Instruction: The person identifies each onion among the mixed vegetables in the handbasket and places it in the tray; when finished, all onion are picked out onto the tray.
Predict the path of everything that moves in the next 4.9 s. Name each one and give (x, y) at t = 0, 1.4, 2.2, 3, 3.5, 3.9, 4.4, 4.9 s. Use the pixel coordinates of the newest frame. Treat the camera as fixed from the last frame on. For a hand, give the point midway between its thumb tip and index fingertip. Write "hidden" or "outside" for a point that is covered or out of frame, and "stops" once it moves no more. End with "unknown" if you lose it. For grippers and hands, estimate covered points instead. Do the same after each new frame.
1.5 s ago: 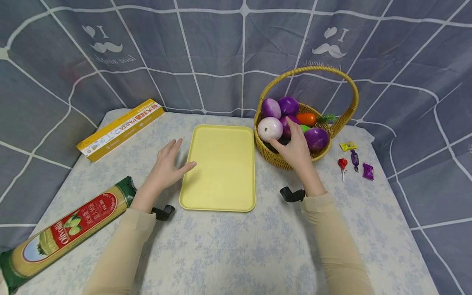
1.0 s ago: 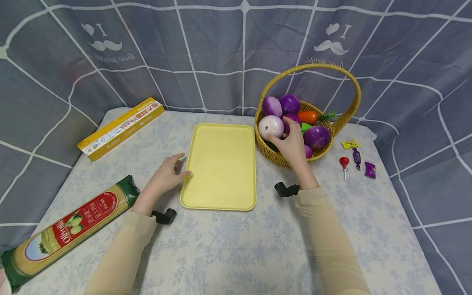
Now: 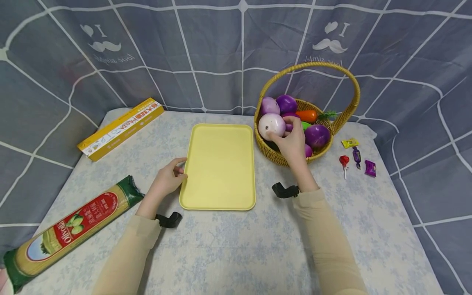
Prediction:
white onion: (271, 126) (208, 139) stops
right hand: (274, 125) (209, 136) (223, 132) (301, 132) (324, 131) (317, 131) (315, 134) (314, 137)

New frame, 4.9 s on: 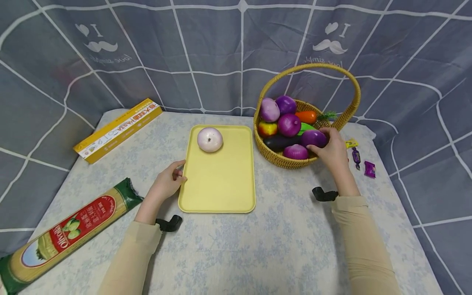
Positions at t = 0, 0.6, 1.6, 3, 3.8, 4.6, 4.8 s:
dark purple onion: (313, 140) (313, 132) (236, 148) (205, 159) stops
right hand: (314, 138) (315, 129) (237, 144) (210, 155) (259, 137) (303, 134) (299, 138)

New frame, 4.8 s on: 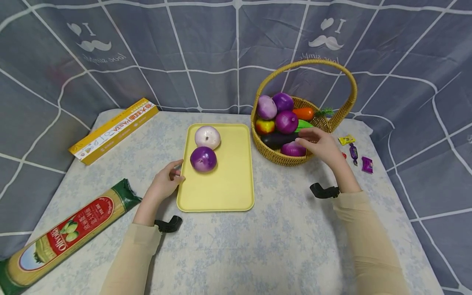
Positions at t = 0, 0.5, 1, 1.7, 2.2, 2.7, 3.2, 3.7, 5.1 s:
small magenta onion: (293, 149) (293, 149) (293, 149) (294, 142) (283, 135) (248, 136) (232, 139) stops
right hand: (296, 135) (289, 144) (288, 147) (293, 137) (284, 132) (247, 134) (229, 137) (229, 138) (254, 125)

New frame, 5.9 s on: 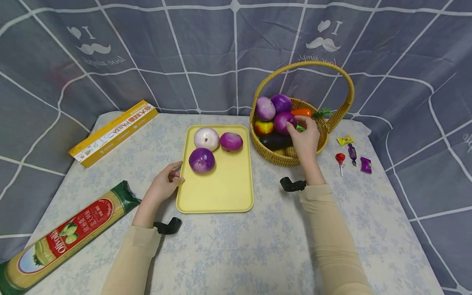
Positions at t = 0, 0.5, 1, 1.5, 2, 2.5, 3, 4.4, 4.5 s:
round magenta onion: (284, 123) (285, 122) (285, 121) (286, 121) (267, 128) (238, 153) (232, 162) stops
right hand: (289, 120) (284, 121) (283, 121) (286, 120) (267, 127) (237, 152) (231, 162) (260, 126) (263, 122)

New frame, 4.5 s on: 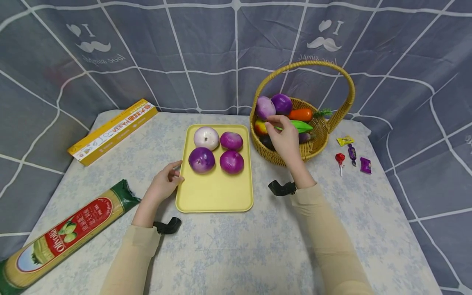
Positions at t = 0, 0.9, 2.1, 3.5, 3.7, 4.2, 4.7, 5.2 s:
pale-bottomed violet onion: (266, 108) (266, 108) (266, 108) (235, 155) (223, 169) (208, 189) (204, 189) (203, 190)
right hand: (264, 121) (265, 108) (265, 110) (241, 156) (229, 170) (213, 186) (211, 183) (218, 181)

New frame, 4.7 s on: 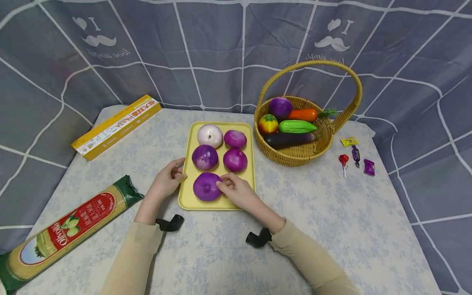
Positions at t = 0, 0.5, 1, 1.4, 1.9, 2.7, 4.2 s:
right hand: (215, 182) (222, 179) (256, 138) (281, 107) (288, 100) (284, 102) (284, 113)

